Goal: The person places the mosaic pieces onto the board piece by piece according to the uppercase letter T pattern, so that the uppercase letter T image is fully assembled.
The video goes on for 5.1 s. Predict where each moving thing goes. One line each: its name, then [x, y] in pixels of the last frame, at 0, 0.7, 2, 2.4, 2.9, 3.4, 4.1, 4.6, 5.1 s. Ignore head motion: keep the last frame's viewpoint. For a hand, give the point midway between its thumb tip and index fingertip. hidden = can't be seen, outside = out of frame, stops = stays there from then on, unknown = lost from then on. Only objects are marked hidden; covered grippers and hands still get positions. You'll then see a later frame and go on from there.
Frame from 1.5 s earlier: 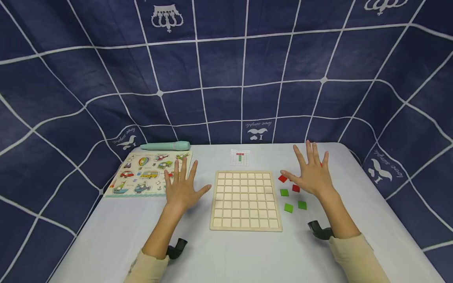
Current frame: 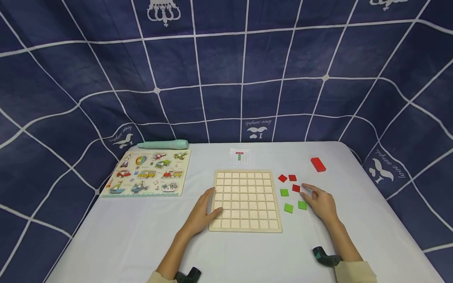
red square mosaic tile: [296, 188] [296, 187] [259, 189] [253, 181] stops
right hand: [302, 192] [297, 190] [257, 191] [251, 182] [249, 183] [252, 183] [292, 178] stops

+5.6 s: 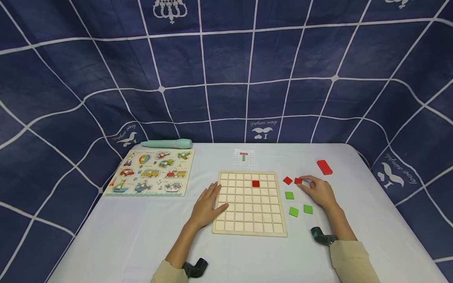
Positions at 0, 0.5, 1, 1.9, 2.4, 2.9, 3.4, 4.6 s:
red square mosaic tile: [298, 181] [285, 185] [252, 186] [247, 183] stops
right hand: [300, 184] [285, 188] [251, 188] [246, 184] [258, 182] [290, 178] [290, 179] [289, 182]

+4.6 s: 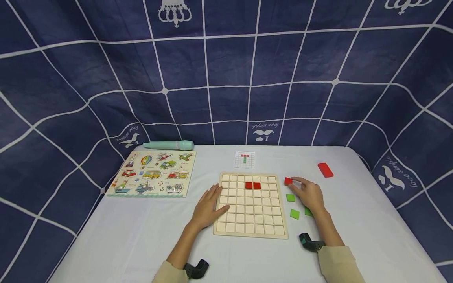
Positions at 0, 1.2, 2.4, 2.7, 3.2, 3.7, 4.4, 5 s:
red square mosaic tile: [288, 182] [241, 185] stops
green square mosaic tile: [290, 198] [290, 198] [290, 198] [290, 198] [290, 198] [290, 198] [291, 198] [271, 194]
right hand: [290, 184] [241, 187] [245, 187] [261, 191] [291, 195] [291, 198] [292, 201] [270, 197]

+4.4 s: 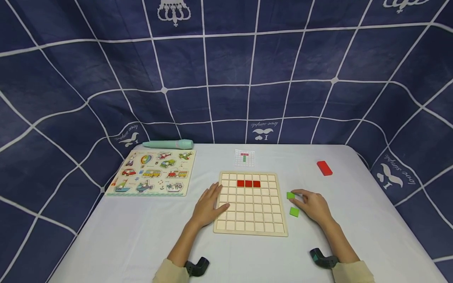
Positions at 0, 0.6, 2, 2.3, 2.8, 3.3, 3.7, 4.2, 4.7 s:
green square mosaic tile: [290, 196] [271, 192] [249, 190] stops
right hand: [292, 199] [270, 195] [247, 192] [248, 193] [272, 199] [306, 208] [309, 210] stops

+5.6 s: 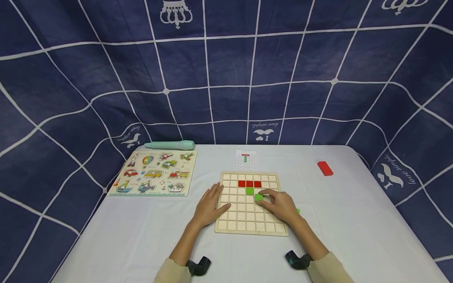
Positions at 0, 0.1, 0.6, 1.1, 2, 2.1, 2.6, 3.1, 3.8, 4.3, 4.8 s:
green square mosaic tile: [299, 211] [299, 211] [299, 211] [299, 211] [299, 211] [299, 211] [299, 211] [299, 211] [296, 210] [296, 210] [283, 205]
right hand: [257, 201] [253, 200] [249, 199] [247, 200] [248, 201] [249, 201] [276, 207] [296, 212] [295, 215] [296, 215] [283, 209]

